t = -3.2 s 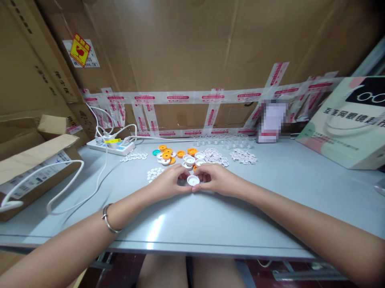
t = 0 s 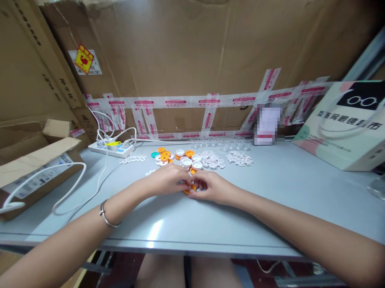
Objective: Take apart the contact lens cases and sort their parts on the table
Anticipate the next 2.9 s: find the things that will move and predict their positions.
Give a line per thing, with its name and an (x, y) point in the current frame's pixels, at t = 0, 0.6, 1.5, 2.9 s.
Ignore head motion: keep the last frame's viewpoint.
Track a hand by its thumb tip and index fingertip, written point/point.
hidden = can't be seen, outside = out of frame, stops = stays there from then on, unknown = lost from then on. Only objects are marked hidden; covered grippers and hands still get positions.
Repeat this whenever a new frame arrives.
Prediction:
orange round case base: (191, 190) (191, 189) (190, 189) (196, 195)
left hand: (188, 187)/(190, 189) (189, 188)/(190, 188) (156, 168)/(157, 171) (193, 191)/(190, 200)
right hand: (190, 196)/(189, 189) (190, 197)/(189, 190) (190, 198)/(190, 188) (196, 198)/(198, 198)

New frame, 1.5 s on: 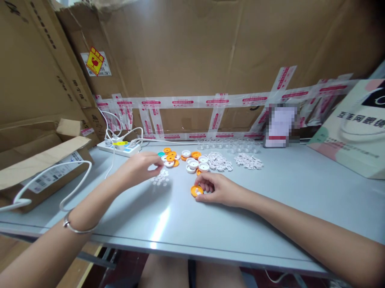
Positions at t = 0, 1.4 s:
orange round case base: (197, 191) (204, 198)
left hand: (162, 168)/(164, 171) (201, 194)/(198, 203)
right hand: (197, 200)/(197, 190) (203, 201)/(205, 201)

